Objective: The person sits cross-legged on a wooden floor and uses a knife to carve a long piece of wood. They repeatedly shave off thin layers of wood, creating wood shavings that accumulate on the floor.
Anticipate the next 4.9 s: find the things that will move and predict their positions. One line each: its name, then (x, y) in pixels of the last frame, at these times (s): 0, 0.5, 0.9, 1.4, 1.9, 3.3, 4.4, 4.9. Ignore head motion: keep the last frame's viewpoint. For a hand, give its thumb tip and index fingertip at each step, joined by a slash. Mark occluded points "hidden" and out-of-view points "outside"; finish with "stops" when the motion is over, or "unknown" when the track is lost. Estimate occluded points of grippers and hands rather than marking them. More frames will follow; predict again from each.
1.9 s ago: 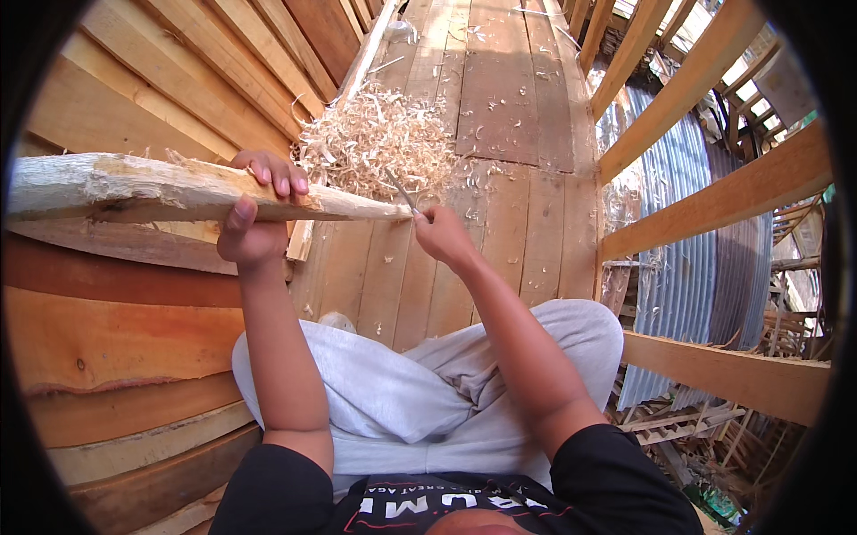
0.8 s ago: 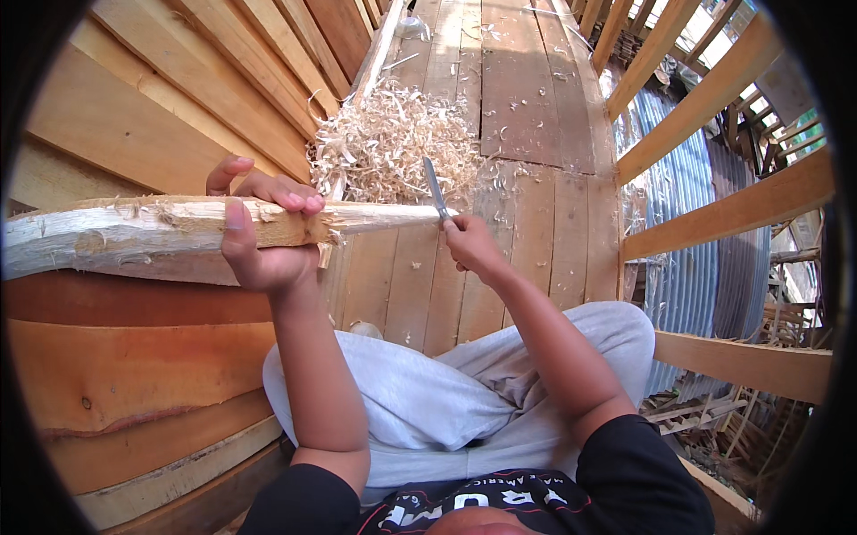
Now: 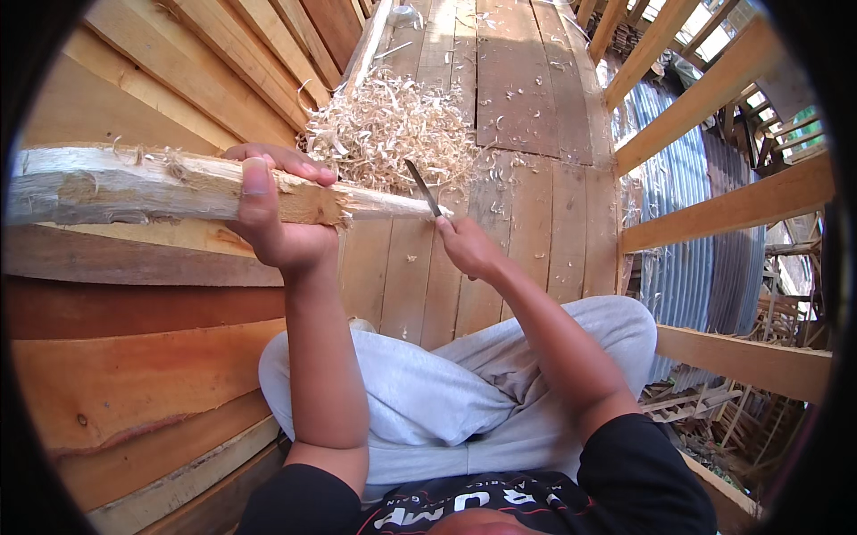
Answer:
long tapered wooden stick: (225, 189) (201, 195) (238, 184) (216, 185) (233, 200) (213, 196) (216, 184) (218, 190)
carving knife: (427, 194) (430, 198) (432, 200) (407, 204) (397, 189) (398, 184) (432, 199) (431, 199)
left hand: (250, 169)/(270, 160) (216, 176)/(242, 166) (258, 181)/(285, 158) (233, 159)/(262, 159) (263, 179)/(284, 167) (234, 170)/(256, 169) (244, 169)/(266, 162) (242, 173)/(264, 160)
right hand: (439, 218)/(450, 241) (442, 216)/(441, 245) (458, 209)/(455, 237) (437, 208)/(434, 237) (439, 202)/(434, 227) (419, 210)/(425, 236) (440, 208)/(450, 236) (447, 219)/(455, 247)

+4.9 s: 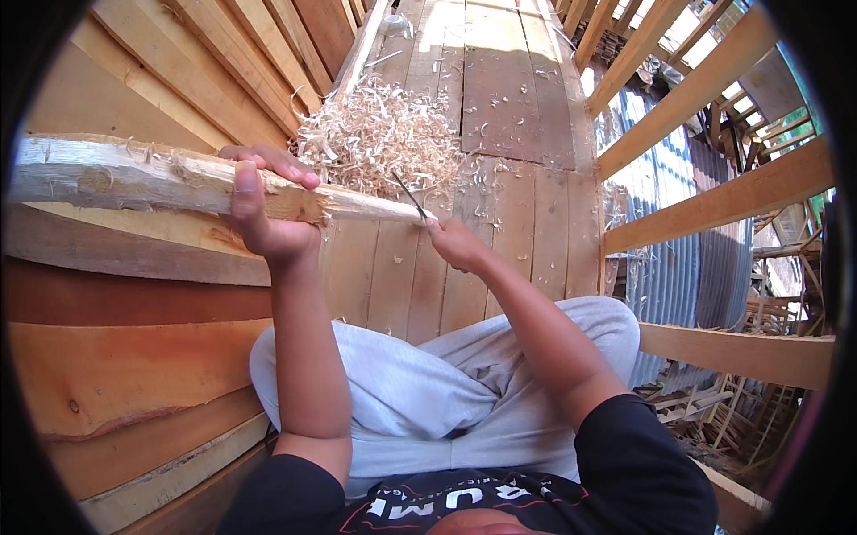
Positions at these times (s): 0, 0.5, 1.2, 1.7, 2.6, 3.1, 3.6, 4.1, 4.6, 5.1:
long tapered wooden stick: (217, 185) (199, 190) (220, 187) (209, 184) (201, 192) (220, 184) (209, 131) (173, 148) (152, 191) (161, 194)
carving knife: (415, 203) (386, 190) (398, 187) (408, 202) (384, 195) (419, 209) (420, 207) (422, 209) (433, 212) (436, 212)
left hand: (240, 169)/(260, 159) (217, 166)/(241, 168) (242, 153)/(268, 166) (229, 151)/(258, 165) (214, 159)/(234, 163) (245, 153)/(281, 170) (282, 176)/(267, 106) (287, 218)/(261, 129) (240, 184)/(197, 156) (235, 186)/(208, 157)
right hand: (430, 222)/(439, 250) (404, 213)/(416, 239) (412, 211)/(420, 241) (423, 220)/(430, 241) (402, 221)/(415, 245) (427, 219)/(435, 232) (424, 213)/(437, 226) (427, 216)/(436, 227) (432, 220)/(441, 240) (438, 220)/(445, 242)

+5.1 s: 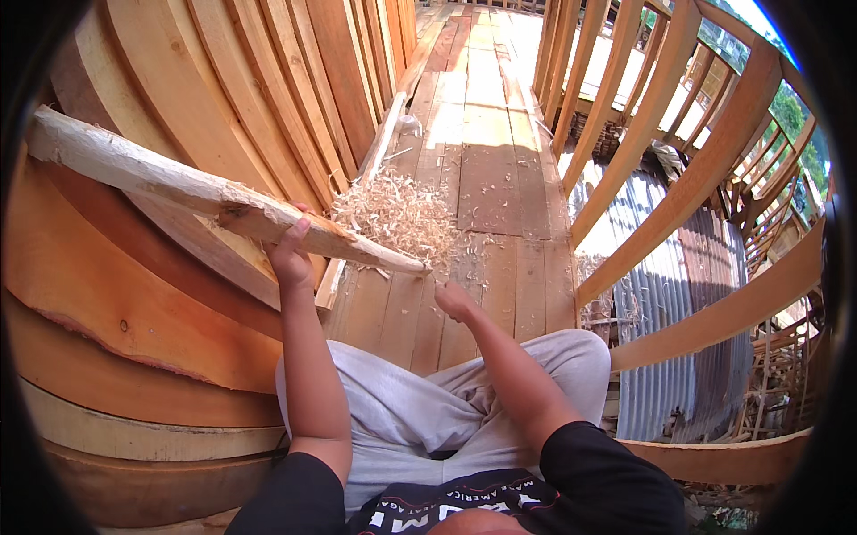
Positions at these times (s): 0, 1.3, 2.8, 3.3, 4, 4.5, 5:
long tapered wooden stick: (248, 214) (306, 233) (278, 225) (282, 224) (274, 227) stops
carving knife: (437, 277) (436, 275) (403, 266) (418, 269) (401, 270) (404, 269) (402, 258)
left hand: (303, 221)/(284, 199) (317, 238)/(327, 228) (300, 219)/(306, 220) (298, 221)/(307, 221) (286, 222)/(300, 221) (278, 219)/(297, 216) (286, 219)/(301, 217)
right hand: (438, 283)/(444, 301) (442, 278)/(450, 299) (415, 272)/(425, 294) (423, 272)/(430, 294) (414, 274)/(423, 298) stops

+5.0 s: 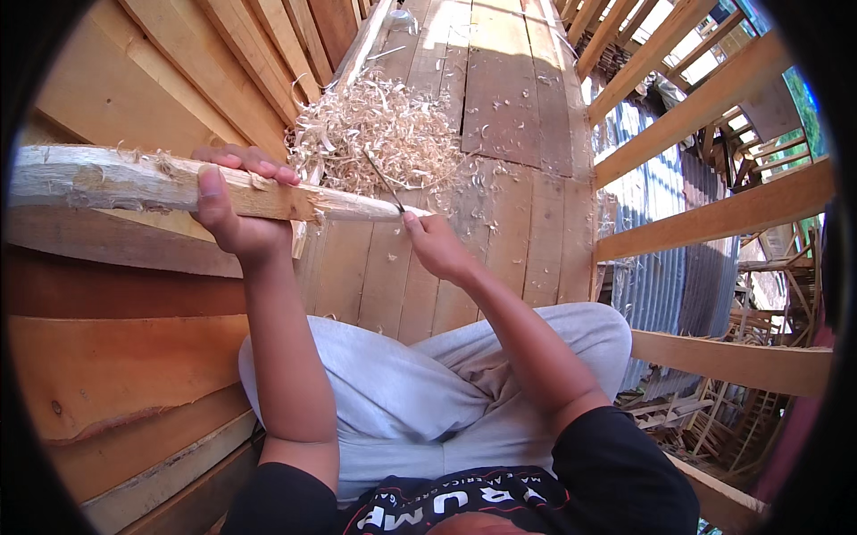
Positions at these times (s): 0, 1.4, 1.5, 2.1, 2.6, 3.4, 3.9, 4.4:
long tapered wooden stick: (185, 185) (194, 169) (196, 166) (186, 179) (190, 179) (198, 170) (230, 160) (236, 154)
carving knife: (391, 191) (417, 203) (423, 214) (386, 208) (394, 204) (434, 217) stops
left hand: (202, 179)/(233, 164) (210, 154)/(243, 152) (216, 152)/(244, 149) (198, 161)/(232, 154) (203, 163)/(237, 154) (209, 159)/(244, 151) (250, 141)/(279, 146) (260, 131)/(298, 149)
right hand: (410, 217)/(418, 244) (431, 218)/(439, 246) (428, 218)/(436, 246) (414, 226)/(427, 252) (416, 224)/(426, 248) (438, 223)/(454, 252) stops

